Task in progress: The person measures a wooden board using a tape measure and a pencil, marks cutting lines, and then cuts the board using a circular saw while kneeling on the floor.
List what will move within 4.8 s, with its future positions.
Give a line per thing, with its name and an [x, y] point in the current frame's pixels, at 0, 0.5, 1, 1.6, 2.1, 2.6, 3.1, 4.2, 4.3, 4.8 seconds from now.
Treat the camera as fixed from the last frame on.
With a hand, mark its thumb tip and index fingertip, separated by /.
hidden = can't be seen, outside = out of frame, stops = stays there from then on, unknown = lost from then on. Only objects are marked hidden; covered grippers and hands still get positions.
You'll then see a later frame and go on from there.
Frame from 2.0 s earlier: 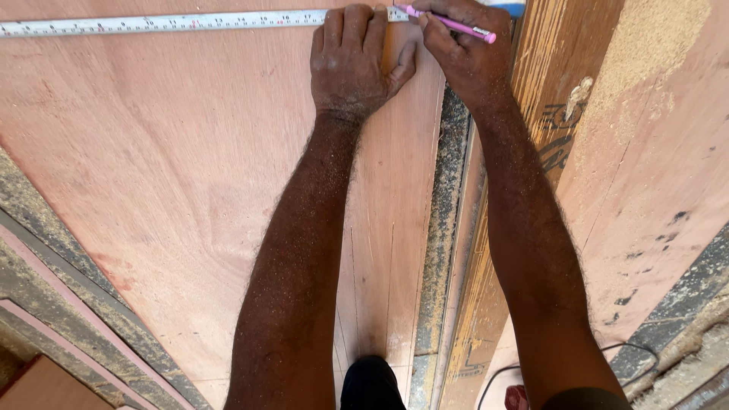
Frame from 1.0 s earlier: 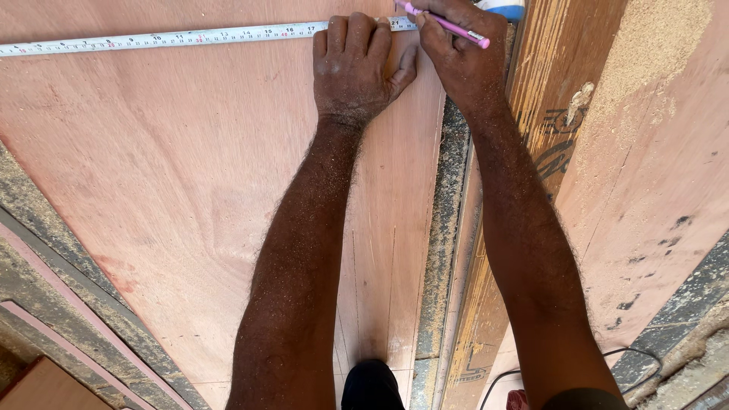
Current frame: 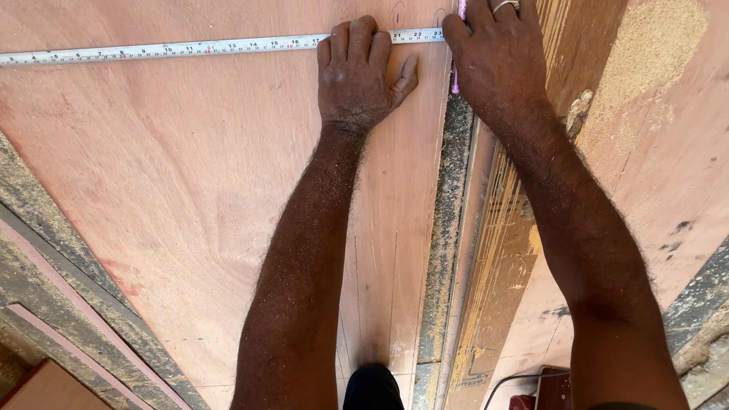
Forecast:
blue tape measure: [273, 43] [545, 55] [524, 279] [509, 280] [508, 278] [504, 278] outside outside outside outside
pink pencil: [458, 48] [562, 64] [533, 290] [514, 290] [514, 286] [508, 284] outside outside outside outside
long brown plank with black lettering: [509, 222] [509, 222] [509, 222] [509, 222] [509, 222] [509, 222] [509, 222] [509, 222] [509, 222] outside
left hand: [411, 53]/[383, 31] [409, 54]/[375, 3] [409, 47]/[370, 0] [380, 282]/[355, 250] [373, 280]/[352, 251] [361, 398]/[331, 374] outside/[349, 408] outside outside outside
right hand: [469, 39]/[463, 29] [546, 62]/[551, 40] [520, 275]/[536, 270] [522, 281]/[521, 273] [504, 274]/[525, 270] [499, 279]/[513, 276] outside outside outside outside

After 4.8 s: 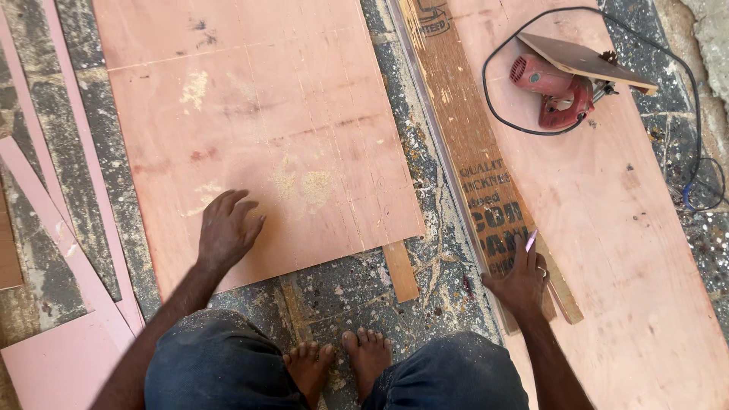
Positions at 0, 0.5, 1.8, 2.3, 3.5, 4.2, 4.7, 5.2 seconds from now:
pink pencil: [530, 243] [466, 271] [420, 253] [407, 275] [407, 282] [406, 280] [408, 276] [419, 273]
long brown plank with black lettering: [461, 120] [411, 132] [379, 152] [363, 157] [336, 137] [335, 134] [345, 166] [350, 177]
left hand: [266, 217]/[255, 200] [383, 130]/[387, 149] [352, 116]/[357, 122] [341, 144]/[345, 151] [317, 143]/[319, 154] [320, 140]/[323, 151] [329, 139]/[304, 136] [328, 165]/[303, 120]
right hand: [480, 275]/[519, 231] [419, 316]/[452, 270] [380, 293]/[412, 251] [372, 308]/[399, 269] [391, 302]/[398, 278] [391, 301]/[398, 278] [392, 295]/[401, 277] [401, 289]/[409, 271]

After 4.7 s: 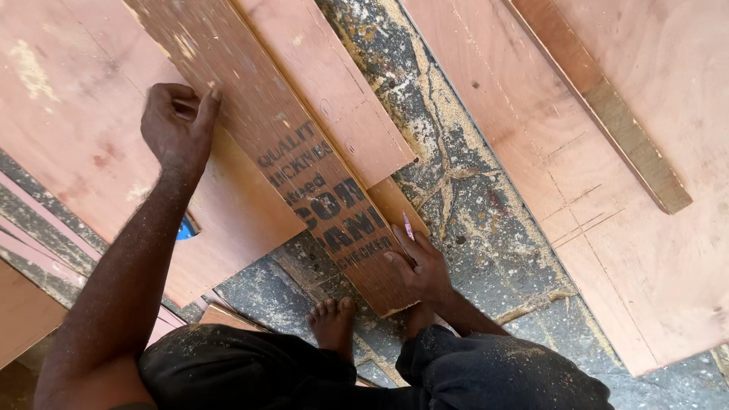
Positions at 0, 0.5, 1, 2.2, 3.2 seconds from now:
pink pencil: [408, 227] [419, 223] [419, 222] [397, 181] [401, 182]
long brown plank with black lettering: [264, 120] [283, 128] [283, 129] [282, 127] [268, 109]
left hand: [219, 92]/[190, 98] [252, 118]/[183, 67] [253, 122]/[187, 68] [255, 122]/[186, 67] outside
right hand: [390, 258]/[398, 229] [398, 251]/[405, 223] [399, 251]/[406, 224] [373, 210]/[377, 190] [376, 213]/[381, 196]

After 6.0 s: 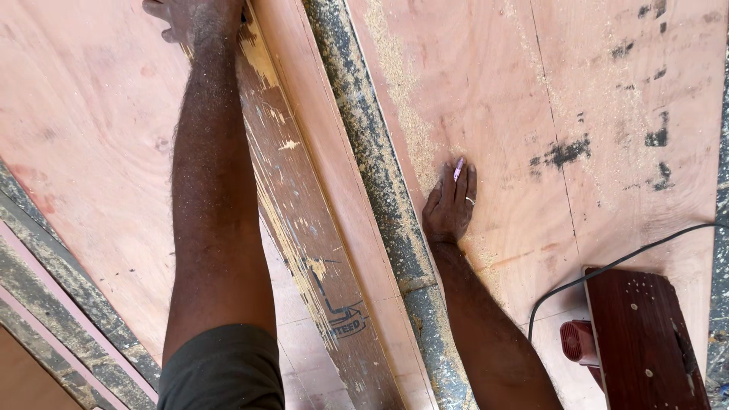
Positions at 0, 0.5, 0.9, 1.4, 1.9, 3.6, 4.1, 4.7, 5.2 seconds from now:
pink pencil: [458, 170] [457, 166] [458, 163] [456, 162] [448, 158] [451, 159] hidden hidden outside
long brown plank with black lettering: [302, 211] [297, 198] [299, 195] [302, 199] [311, 203] hidden [315, 252] [356, 334] [356, 334]
right hand: [442, 182]/[450, 161] [440, 184]/[449, 164] [441, 182]/[449, 162] [440, 181]/[448, 162] [439, 179]/[449, 158] [443, 185]/[451, 159] [439, 193]/[449, 172] [478, 408]/[477, 396] outside

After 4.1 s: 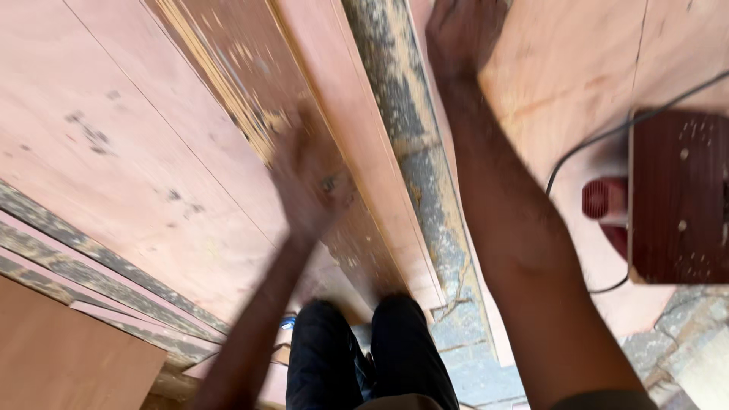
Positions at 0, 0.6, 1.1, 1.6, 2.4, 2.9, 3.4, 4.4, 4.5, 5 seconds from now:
pink pencil: hidden hidden [467, 325] [458, 335] [445, 349] stops
long brown plank with black lettering: [279, 114] [345, 213] stops
red circular saw: [661, 199] [661, 199] hidden hidden hidden [641, 179] [580, 287] [474, 297] [473, 296] [465, 292]
left hand: [345, 168]/[308, 129] [403, 294]/[375, 258] [408, 302]/[381, 268] [404, 292]/[373, 254] [401, 288]/[376, 254] [408, 301]/[379, 258] [404, 300]/[379, 258] [399, 289]/[378, 246] stops
right hand: [451, 1]/outside [479, 276]/[479, 265] [465, 329]/[470, 320] [468, 340]/[473, 337] unknown

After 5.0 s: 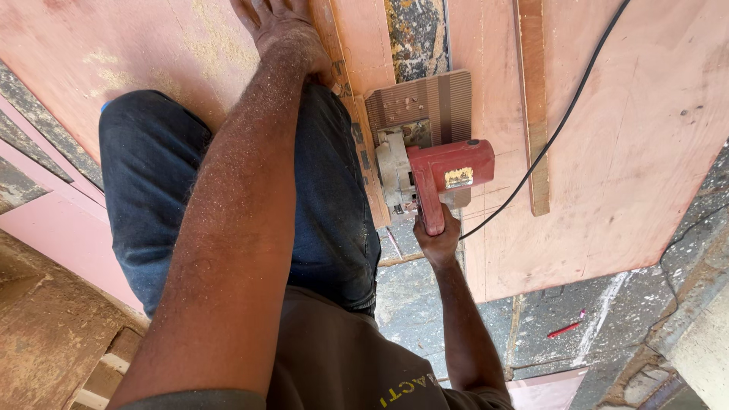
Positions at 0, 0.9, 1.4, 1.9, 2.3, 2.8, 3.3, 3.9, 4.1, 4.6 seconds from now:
red circular saw: [431, 165] [429, 157] [426, 138] [422, 95] [419, 57] [420, 28] [420, 12] outside outside outside
left hand: [326, 85]/outside [330, 78]/outside [334, 82]/outside [333, 77]/outside [326, 65]/outside [328, 80]/outside [329, 82]/outside [333, 83]/outside stops
right hand: [417, 220]/[423, 209] [414, 213]/[422, 201] [411, 197]/[419, 186] [406, 160]/[414, 147] [404, 129]/[414, 111] [399, 96]/[409, 76] [398, 79]/[409, 57] [396, 53]/[411, 23] [394, 27]/outside outside

